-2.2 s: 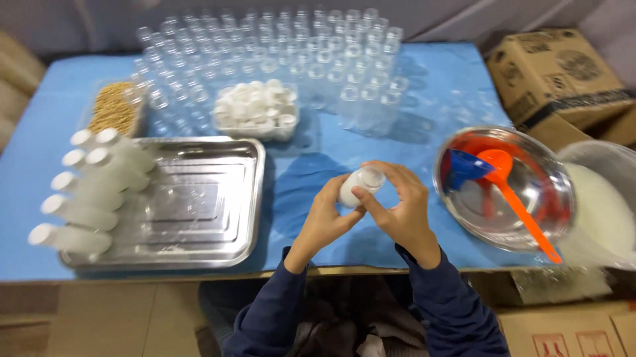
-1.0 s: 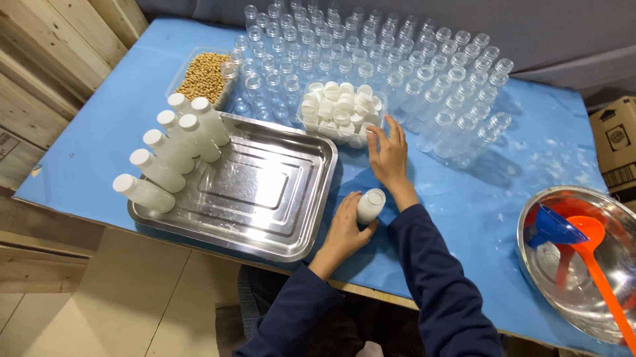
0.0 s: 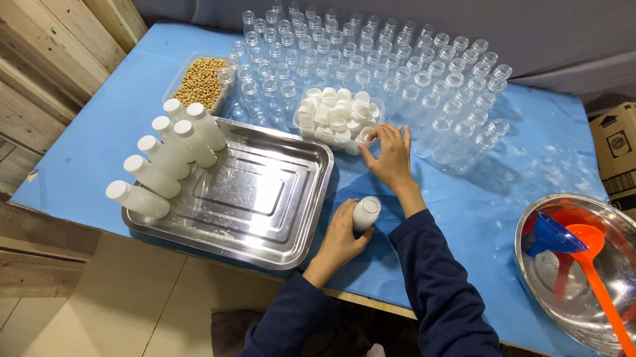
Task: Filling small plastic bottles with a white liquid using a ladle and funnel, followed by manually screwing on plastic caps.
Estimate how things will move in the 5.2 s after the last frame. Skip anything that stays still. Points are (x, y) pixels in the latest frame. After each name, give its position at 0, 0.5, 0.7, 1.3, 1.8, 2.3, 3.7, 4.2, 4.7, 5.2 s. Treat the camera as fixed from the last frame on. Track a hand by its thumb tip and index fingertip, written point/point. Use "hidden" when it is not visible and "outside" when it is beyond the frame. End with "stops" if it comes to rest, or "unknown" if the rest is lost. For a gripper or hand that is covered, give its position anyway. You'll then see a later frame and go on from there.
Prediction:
white plastic screw cap: (368, 136) (396, 181) (384, 195) (364, 205) (371, 206) (370, 210) (371, 210) (371, 205) (375, 214) (371, 213)
left hand: (372, 230)/(360, 206) (376, 228)/(358, 205) (376, 228)/(359, 205) (373, 228)/(360, 205) (375, 230)/(361, 208) (375, 230)/(359, 207) (386, 218)/(378, 200) (385, 223)/(372, 205) (388, 229)/(377, 210) (383, 231)/(375, 212)
right hand: (358, 147)/(371, 144) (394, 182)/(380, 165) (379, 204)/(370, 191) (355, 217)/(350, 202) (366, 218)/(364, 198) (378, 218)/(360, 206) (378, 219)/(360, 206) (356, 214)/(386, 206) (372, 226)/(372, 207) (357, 220)/(377, 207)

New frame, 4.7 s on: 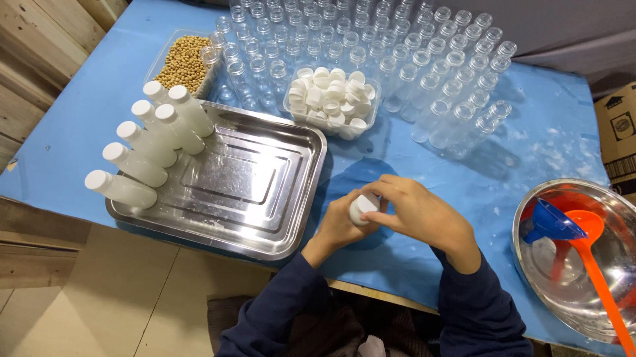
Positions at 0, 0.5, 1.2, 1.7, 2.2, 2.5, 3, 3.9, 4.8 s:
small plastic bottle of white liquid: (362, 210) (358, 211) (359, 217) (362, 223) (358, 220) (356, 221) (357, 223) (362, 223) (365, 229)
white plastic screw cap: (368, 203) (364, 203) (365, 208) (370, 214) (364, 212) (361, 211) (363, 215) (373, 220) (378, 231)
left hand: (382, 218)/(371, 199) (377, 219)/(368, 200) (374, 225)/(362, 215) (383, 232)/(370, 219) (377, 226)/(362, 216) (376, 228)/(363, 219) (375, 229)/(366, 215) (365, 222)/(368, 208) (369, 234)/(376, 213)
right hand: (365, 216)/(364, 196) (349, 210)/(370, 196) (349, 213)/(370, 205) (370, 226)/(355, 199) (360, 227)/(359, 201) (364, 222)/(347, 211) (348, 224)/(355, 206) (351, 221)/(387, 224) (361, 230)/(387, 226)

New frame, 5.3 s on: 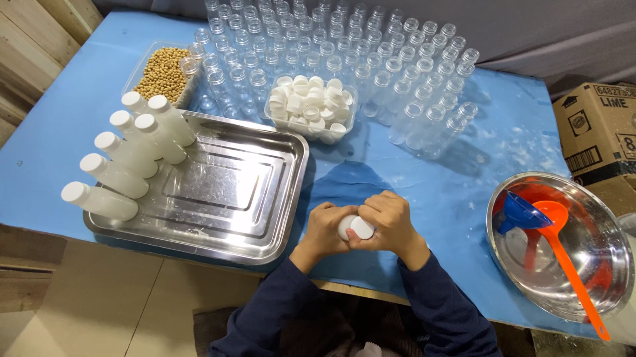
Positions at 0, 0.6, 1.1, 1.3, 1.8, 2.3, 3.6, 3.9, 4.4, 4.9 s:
small plastic bottle of white liquid: (350, 228) (339, 212) (394, 177) (375, 188) (391, 177) (358, 204) (200, 198) (180, 186) (171, 176) (155, 161)
white plastic screw cap: (362, 227) (355, 210) (396, 185) (410, 177) (396, 185) (380, 194) (186, 180) (164, 170) (156, 161) (136, 146)
left hand: (357, 233)/(359, 214) (346, 209)/(338, 196) (350, 219)/(331, 188) (349, 218)/(334, 186) (351, 220)/(337, 190) (358, 222)/(346, 193) (230, 213)/(199, 191) (205, 199)/(182, 187) (191, 190)/(171, 187) (175, 197)/(175, 194)
right hand: (343, 229)/(370, 223) (332, 216)/(348, 201) (398, 170)/(387, 182) (401, 164)/(397, 179) (392, 172)/(385, 181) (360, 189)/(370, 190) (163, 193)/(175, 173) (145, 184)/(157, 164) (154, 179)/(167, 152) (165, 193)/(182, 190)

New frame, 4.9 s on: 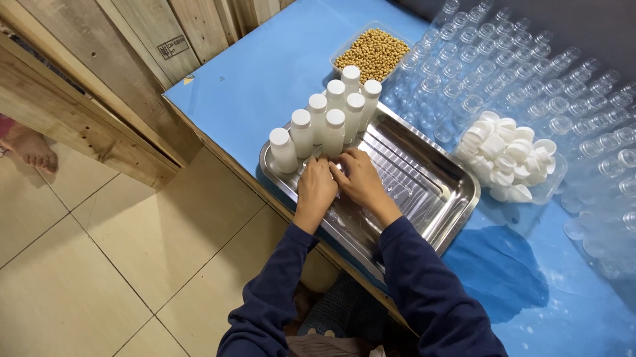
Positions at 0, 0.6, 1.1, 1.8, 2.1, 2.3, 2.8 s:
left hand: (327, 169)/(326, 166) (327, 171)/(326, 166) (337, 192)/(335, 182) (463, 263)/(467, 228) (538, 285)/(547, 250) (568, 285)/(569, 252) (574, 242)/(559, 212)
right hand: (327, 164)/(336, 167) (330, 167)/(335, 162) (337, 180)/(341, 163) (475, 264)/(491, 231) (558, 288)/(580, 264) (584, 281)/(607, 271) (580, 249)/(602, 243)

